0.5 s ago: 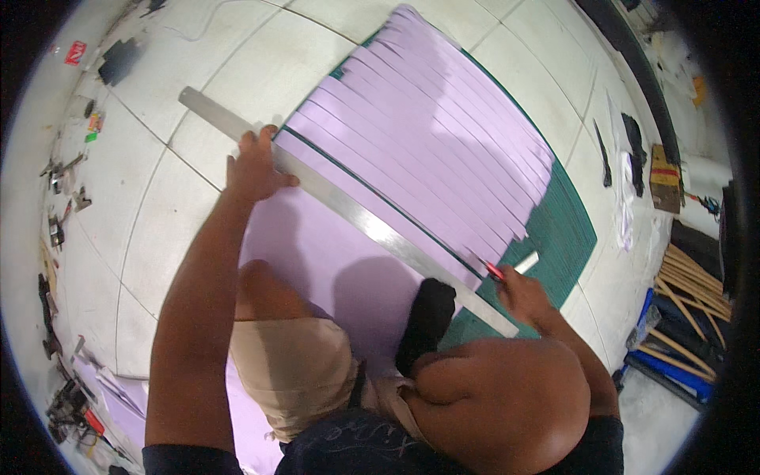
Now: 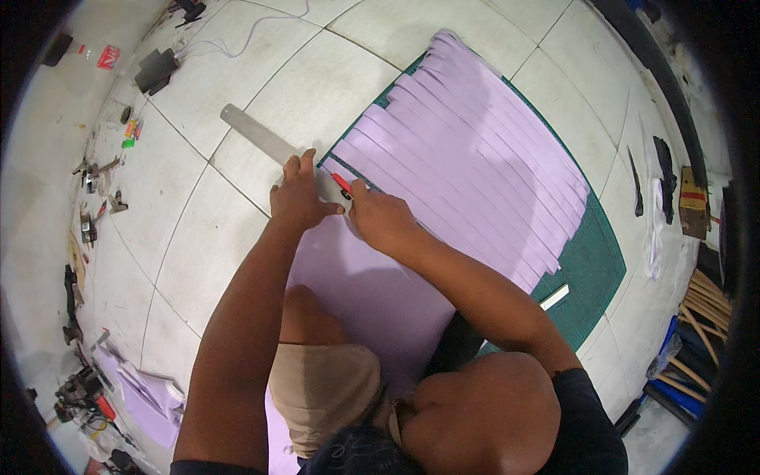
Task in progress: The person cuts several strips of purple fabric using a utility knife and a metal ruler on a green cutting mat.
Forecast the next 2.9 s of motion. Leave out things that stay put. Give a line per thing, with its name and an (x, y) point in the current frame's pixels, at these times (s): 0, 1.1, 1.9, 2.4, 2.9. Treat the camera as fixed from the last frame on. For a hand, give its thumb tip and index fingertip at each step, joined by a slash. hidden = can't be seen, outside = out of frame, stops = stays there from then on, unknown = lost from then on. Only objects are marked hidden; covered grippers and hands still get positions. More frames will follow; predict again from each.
red utility knife: (342, 184) (518, 337) (365, 196) (334, 186) (338, 183)
right hand: (356, 207)/(363, 199) (523, 352)/(525, 341) (379, 221)/(389, 212) (345, 209)/(355, 196) (348, 206)/(355, 195)

